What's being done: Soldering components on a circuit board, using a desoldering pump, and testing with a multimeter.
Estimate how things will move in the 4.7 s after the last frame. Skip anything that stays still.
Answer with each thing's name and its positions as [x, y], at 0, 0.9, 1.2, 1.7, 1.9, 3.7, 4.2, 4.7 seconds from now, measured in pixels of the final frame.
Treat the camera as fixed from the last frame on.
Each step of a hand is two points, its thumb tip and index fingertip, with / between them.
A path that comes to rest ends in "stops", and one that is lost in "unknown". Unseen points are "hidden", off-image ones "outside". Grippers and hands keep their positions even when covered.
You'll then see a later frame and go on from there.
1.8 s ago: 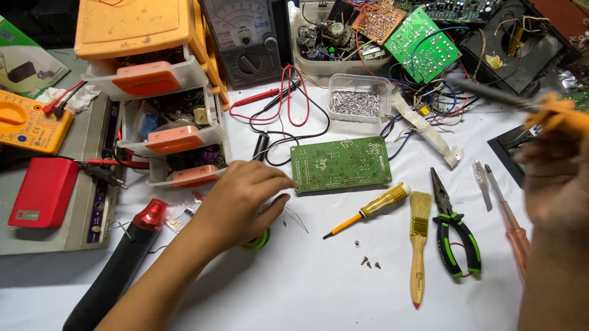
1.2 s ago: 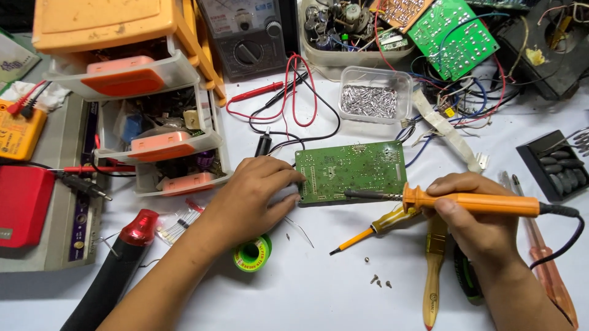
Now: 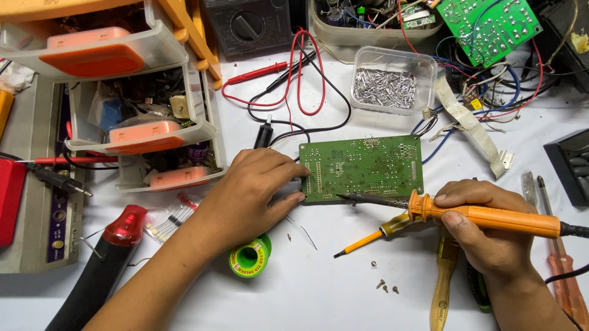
orange soldering iron: [460, 214] [459, 214] [459, 213] [460, 212] [460, 206] hidden hidden outside
left hand: [300, 197]/[305, 175] [300, 197]/[305, 176] [300, 197]/[304, 176] [300, 198]/[304, 175] [299, 198]/[304, 176] [301, 246]/[309, 235] [305, 247]/[308, 236] [310, 248]/[303, 245]

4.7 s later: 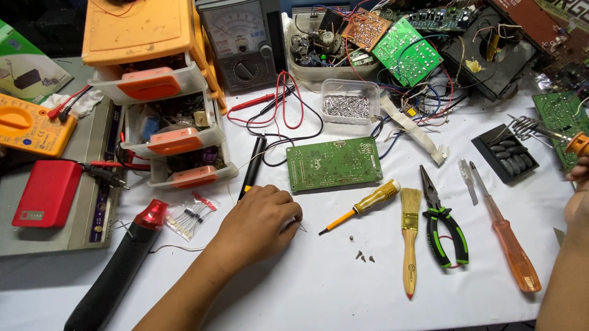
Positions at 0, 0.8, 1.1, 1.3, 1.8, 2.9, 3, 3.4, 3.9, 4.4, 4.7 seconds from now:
orange soldering iron: [578, 143] [556, 138] stops
green circuit board with chips and grey wires: [334, 164] [334, 164] [333, 163] [332, 165] [332, 157] [325, 138] [324, 138] [330, 129] [326, 138] [330, 121] [324, 126]
left hand: [296, 223]/[291, 223] [297, 242]/[295, 239] [283, 197]/[285, 175] [281, 179]/[279, 159] [282, 173]/[276, 147] [272, 169]/[250, 134] [271, 169]/[250, 135] [275, 148]/[256, 109] [285, 151]/[274, 112] [286, 134]/[282, 102] [281, 132]/[280, 106]
right hand: outside [413, 206]/[412, 196] [374, 156]/[382, 135] [377, 157]/[379, 138] [381, 156]/[382, 128] [379, 157]/[399, 127] [377, 157]/[396, 120] [381, 152]/[393, 116] [390, 144]/[380, 128] [383, 123]/[383, 106] [375, 126]/[378, 107]

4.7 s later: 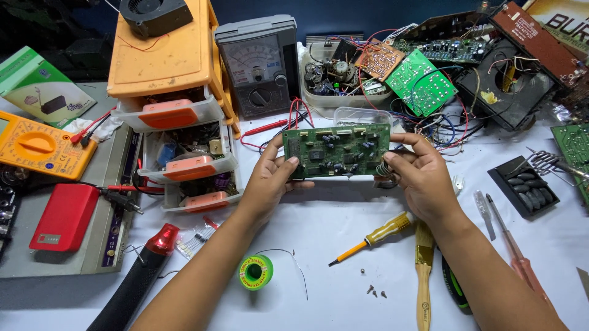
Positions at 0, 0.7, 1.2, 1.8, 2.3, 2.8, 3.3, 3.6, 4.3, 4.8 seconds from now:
left hand: [294, 159]/[293, 133] [295, 163]/[294, 142] [289, 166]/[292, 147] [291, 159]/[296, 137] [291, 158]/[297, 136] [286, 166]/[288, 141] [288, 162]/[290, 135] [284, 165]/[285, 139] [291, 168]/[288, 139] [289, 163]/[289, 133]
right hand: [388, 155]/[392, 136] [395, 161]/[395, 143] [394, 162]/[392, 142] [392, 160]/[389, 137] [392, 157]/[389, 134] [394, 162]/[393, 138] [395, 162]/[394, 140] [397, 163]/[396, 140] [399, 160]/[397, 138] [400, 159]/[397, 137]

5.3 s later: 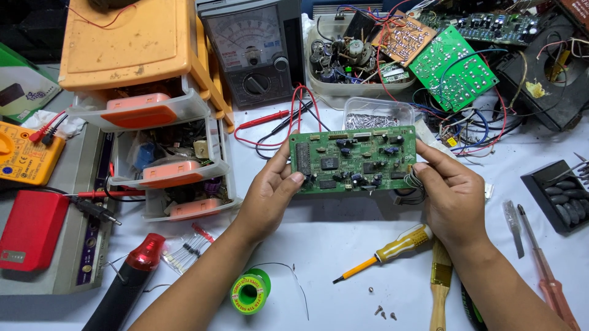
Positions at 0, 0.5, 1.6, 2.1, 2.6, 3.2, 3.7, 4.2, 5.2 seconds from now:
green circuit board with chips and grey wires: [352, 160] [349, 160] [348, 160] [353, 169] [312, 143] [320, 158] [342, 175] stops
left hand: [299, 175]/[294, 134] [312, 184]/[295, 131] [303, 175]/[297, 136] [305, 187]/[321, 165] [308, 187]/[305, 162] [321, 199]/[319, 170] [324, 210]/[336, 198] [317, 201]/[332, 188] [313, 203]/[321, 185]
right hand: [417, 165]/[417, 141] [413, 168]/[416, 144] [414, 169]/[418, 144] [416, 126]/[381, 108] [408, 97]/[459, 9] [376, 181]/[377, 153] [401, 186]/[397, 158] [416, 181]/[408, 164] [416, 179]/[412, 163]

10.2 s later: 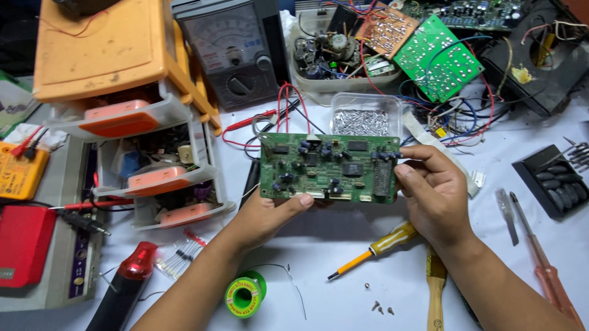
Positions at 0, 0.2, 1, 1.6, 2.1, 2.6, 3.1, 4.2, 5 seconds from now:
left hand: [304, 200]/[311, 178] [307, 200]/[315, 180] [310, 198]/[319, 188] [310, 197]/[319, 186] [310, 198]/[319, 186] [310, 197]/[320, 185] [310, 198]/[319, 183] [310, 197]/[319, 185] [307, 199]/[316, 181]

